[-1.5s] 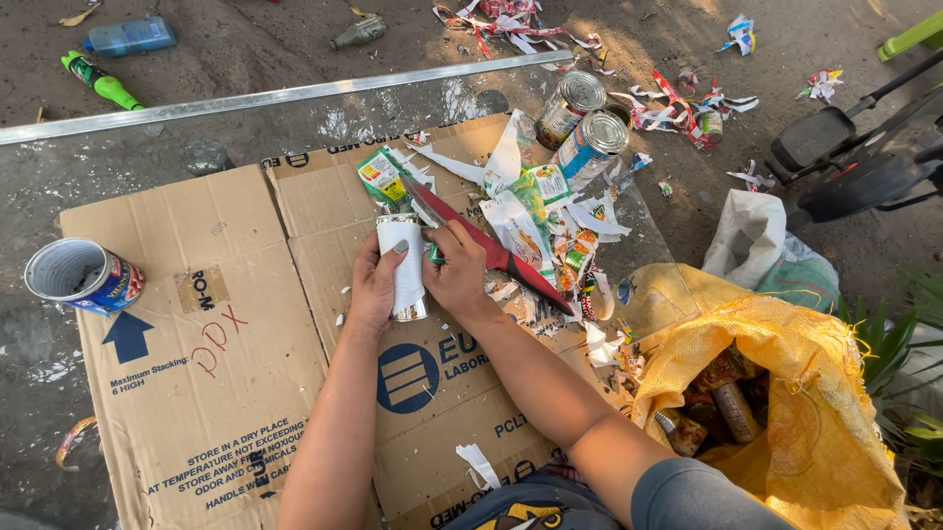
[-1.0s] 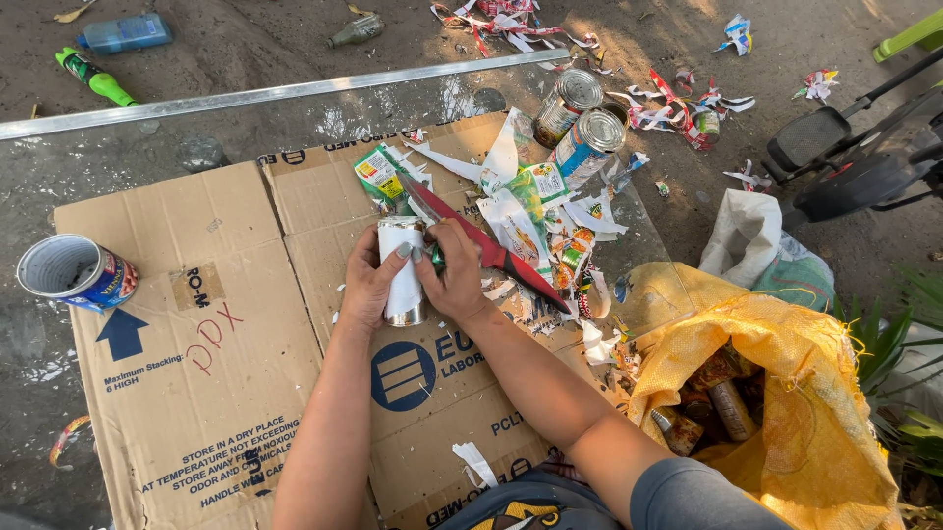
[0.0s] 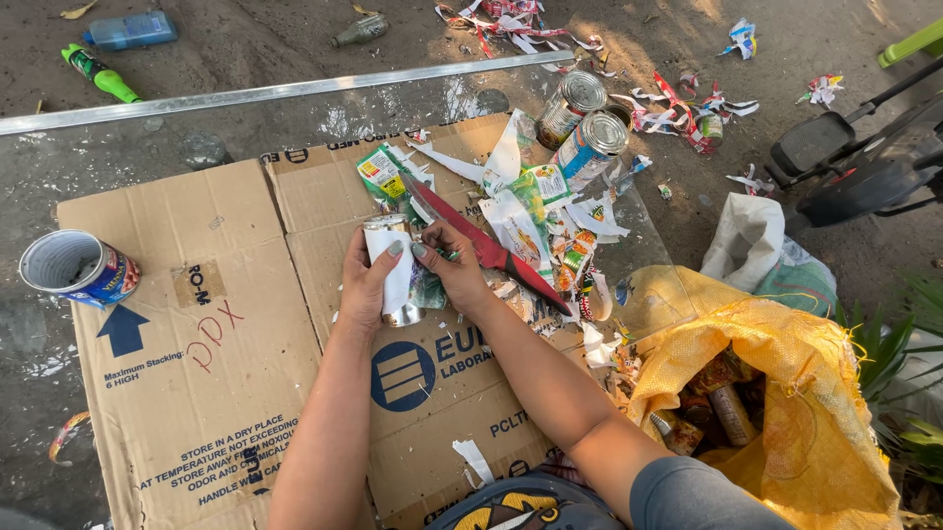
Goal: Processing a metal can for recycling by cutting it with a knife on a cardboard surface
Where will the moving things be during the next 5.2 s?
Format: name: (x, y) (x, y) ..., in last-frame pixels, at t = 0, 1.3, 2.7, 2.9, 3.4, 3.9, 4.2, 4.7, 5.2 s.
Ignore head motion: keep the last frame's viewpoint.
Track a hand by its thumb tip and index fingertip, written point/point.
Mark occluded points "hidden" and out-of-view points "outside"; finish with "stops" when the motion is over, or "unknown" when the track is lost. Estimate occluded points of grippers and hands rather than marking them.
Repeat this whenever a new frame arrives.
torn paper can label: (413, 268) (421, 254) (430, 242) (433, 239) (434, 240) (436, 234) (443, 244) (452, 246) (451, 248)
left hand: (405, 244)/(389, 231) (402, 246)/(386, 227) (408, 250)/(391, 228) (393, 244)/(385, 225) (414, 254)/(388, 227) (400, 248)/(385, 223) (416, 254)/(399, 225) (393, 248)/(392, 223) (421, 263)/(403, 246)
right hand: (415, 241)/(426, 246) (411, 265)/(410, 253) (418, 249)/(415, 244) (420, 247)/(418, 243) (423, 256)/(420, 244) (425, 245)/(440, 211) (421, 246)/(425, 238) (429, 246)/(429, 233) (423, 250)/(428, 245)

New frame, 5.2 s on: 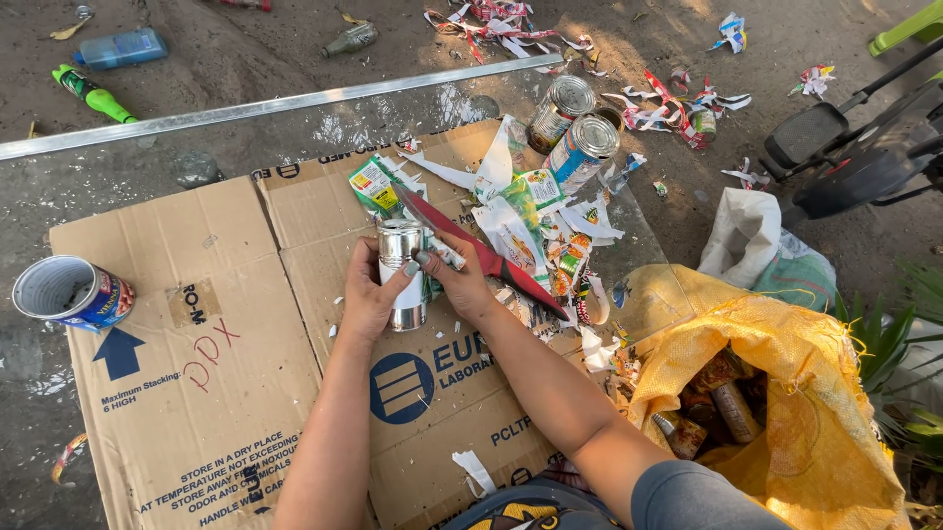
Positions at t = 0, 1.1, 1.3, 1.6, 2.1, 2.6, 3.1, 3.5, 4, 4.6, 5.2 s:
small ribbed silver can: (402, 275) (405, 279) (408, 284) (407, 283) (396, 268) (380, 264) (375, 264) (372, 252) (396, 266) (370, 253) (391, 262)
torn paper can label: (445, 255) (447, 259) (447, 260) (450, 255) (457, 255) (432, 266) (434, 272) (442, 254) (434, 267) stops
left hand: (416, 270)/(397, 254) (417, 261)/(405, 261) (421, 265)/(406, 262) (413, 257)/(409, 261) (377, 251)/(392, 258) (385, 244)/(371, 232) (370, 244)/(366, 237) (355, 237)/(356, 223) (399, 246)/(373, 222) (351, 241)/(354, 225) (378, 242)/(386, 230)
right hand: (416, 257)/(421, 252) (419, 248)/(424, 261) (424, 247)/(430, 263) (425, 243)/(429, 260) (447, 240)/(448, 258) (412, 251)/(408, 243) (398, 281)/(416, 286) (421, 241)/(425, 234) (413, 256)/(413, 254) (399, 281)/(411, 249) (410, 253)/(410, 260)

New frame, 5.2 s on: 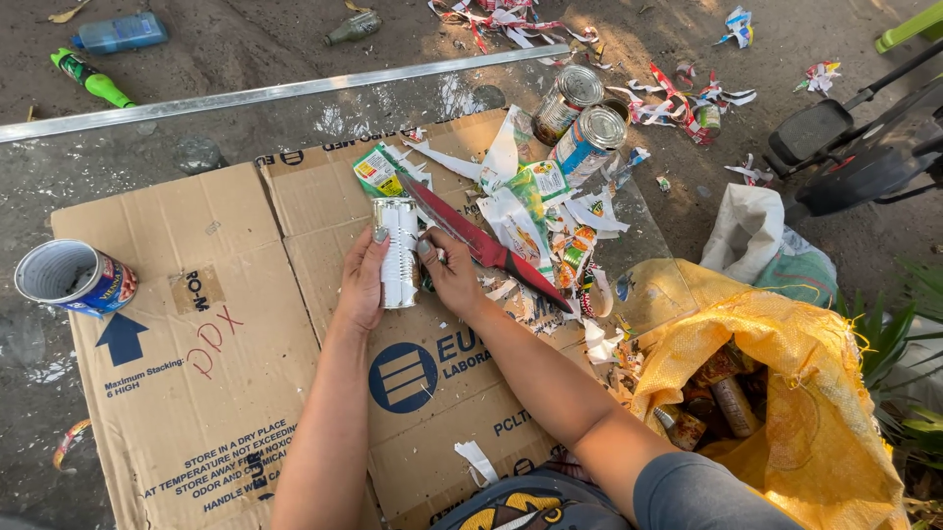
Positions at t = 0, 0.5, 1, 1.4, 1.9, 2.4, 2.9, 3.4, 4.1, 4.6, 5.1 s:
small ribbed silver can: (396, 253) (407, 255) (417, 265) (407, 260) (394, 254) (370, 249) (387, 258) (378, 251) (386, 254) (383, 255) (397, 260)
torn paper can label: (438, 255) (443, 254) (458, 244) (464, 244) (457, 251) (448, 258) (429, 268) (427, 279) (426, 262) stops
left hand: (384, 233)/(391, 221) (410, 240)/(393, 212) (415, 248)/(413, 224) (393, 246)/(401, 232) (390, 245)/(392, 230) (353, 238)/(359, 224) (384, 246)/(373, 222) (352, 230)/(365, 222) (384, 242)/(363, 213) (347, 233)/(369, 234) (364, 230)/(373, 233)
right hand: (416, 244)/(415, 252) (434, 236)/(433, 254) (438, 231)/(443, 225) (443, 231)/(447, 229) (429, 248)/(430, 247) (423, 249)/(425, 251) (395, 280)/(405, 220) (398, 280)/(391, 265) (400, 269)/(406, 231) (408, 258)/(405, 234) (393, 291)/(404, 242)

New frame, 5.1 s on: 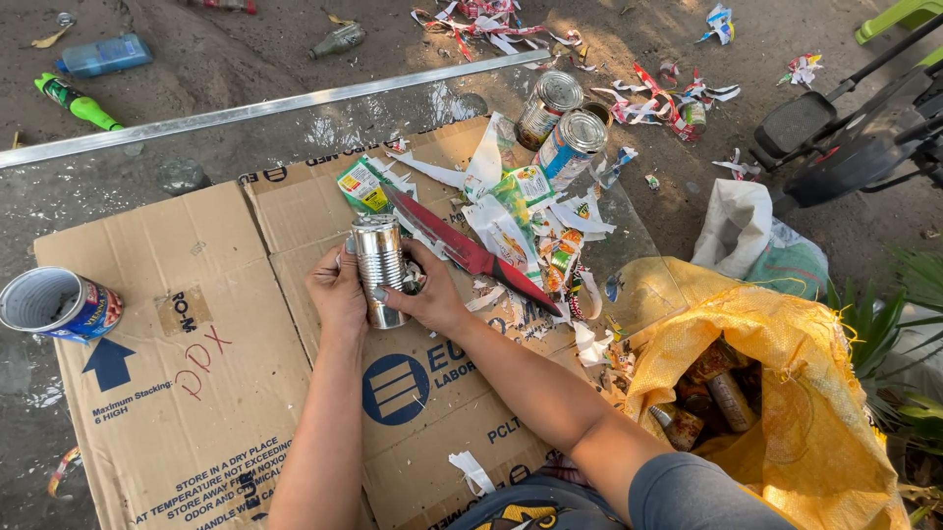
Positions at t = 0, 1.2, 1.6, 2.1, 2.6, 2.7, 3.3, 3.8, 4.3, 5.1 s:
small ribbed silver can: (382, 271) (391, 246) (396, 240) (367, 258) (377, 266) (375, 267) (363, 263) (367, 264) (366, 266) (380, 267)
torn paper can label: (414, 275) (420, 273) (423, 270) (425, 279) (435, 259) (432, 261) (438, 268) (425, 271) (415, 284) (425, 271)
left hand: (347, 242)/(357, 244) (347, 246)/(343, 230) (340, 242)/(324, 226) (382, 250)/(371, 250) (344, 244)/(370, 238) (342, 244)/(368, 241) (319, 242)/(357, 236) (338, 242)/(357, 233) (340, 240)/(353, 231) (371, 241)/(369, 225)
right hand: (376, 302)/(387, 252) (381, 275)/(413, 229) (381, 276)/(412, 227) (401, 266)/(397, 250) (413, 249)/(419, 255) (399, 256)/(416, 264) (422, 272)/(409, 256) (395, 268)/(396, 264) (400, 266)/(394, 279) (400, 264)/(405, 263)

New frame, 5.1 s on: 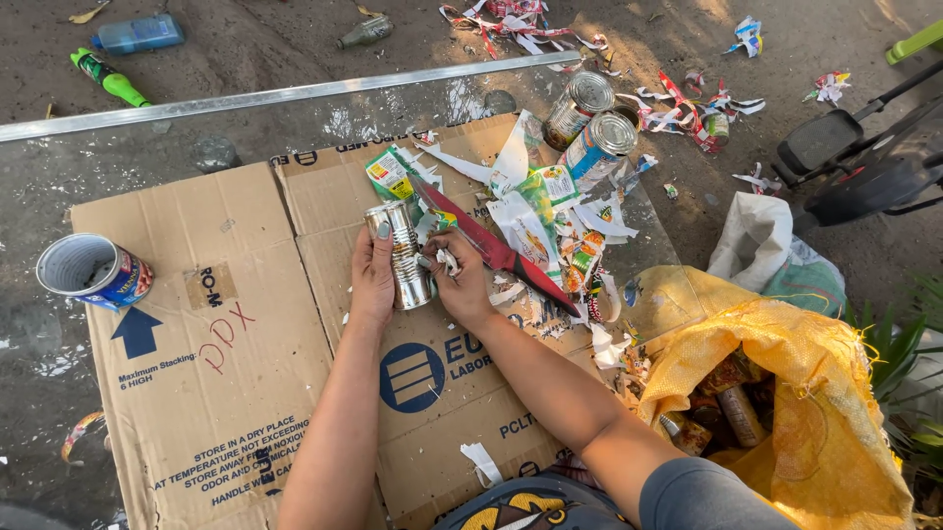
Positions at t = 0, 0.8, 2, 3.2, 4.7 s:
left hand: (393, 228)/(390, 212) (381, 227)/(383, 212) (413, 236)/(367, 204) (387, 225)/(373, 197) (377, 224)/(382, 208)

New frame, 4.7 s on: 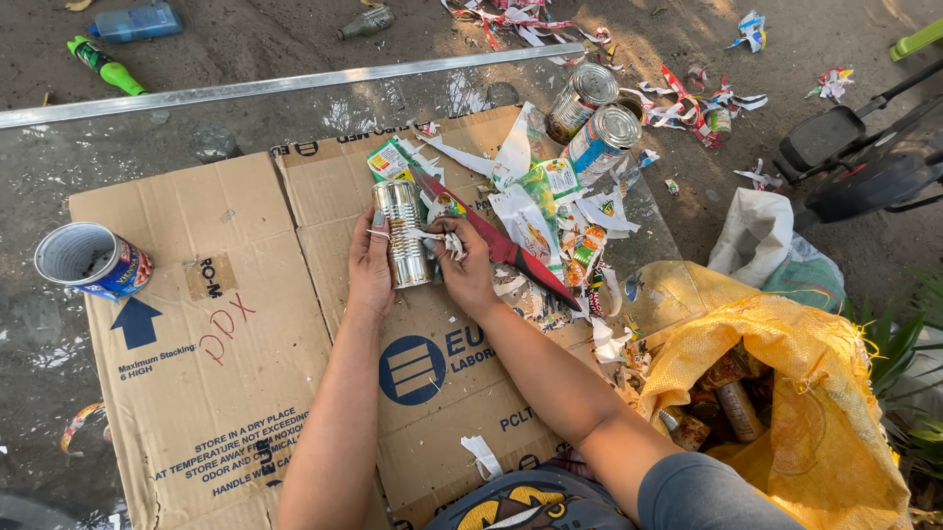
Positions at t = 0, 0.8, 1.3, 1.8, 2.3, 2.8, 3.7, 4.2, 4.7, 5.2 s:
left hand: (379, 219)/(384, 203) (402, 237)/(391, 206) (408, 249)/(391, 208) (413, 239)/(399, 208) (395, 223)/(394, 211) (395, 220)/(389, 209) (376, 221)/(386, 210) (396, 231)/(385, 213) (401, 231)/(370, 204) (379, 227)/(388, 216)
right hand: (430, 237)/(432, 233) (424, 240)/(428, 238) (425, 239)/(431, 238) (429, 236)/(434, 232) (414, 246)/(432, 223) (442, 228)/(443, 222) (436, 229)/(437, 226) (432, 227)/(433, 213) (422, 243)/(418, 245) (443, 227)/(442, 222)

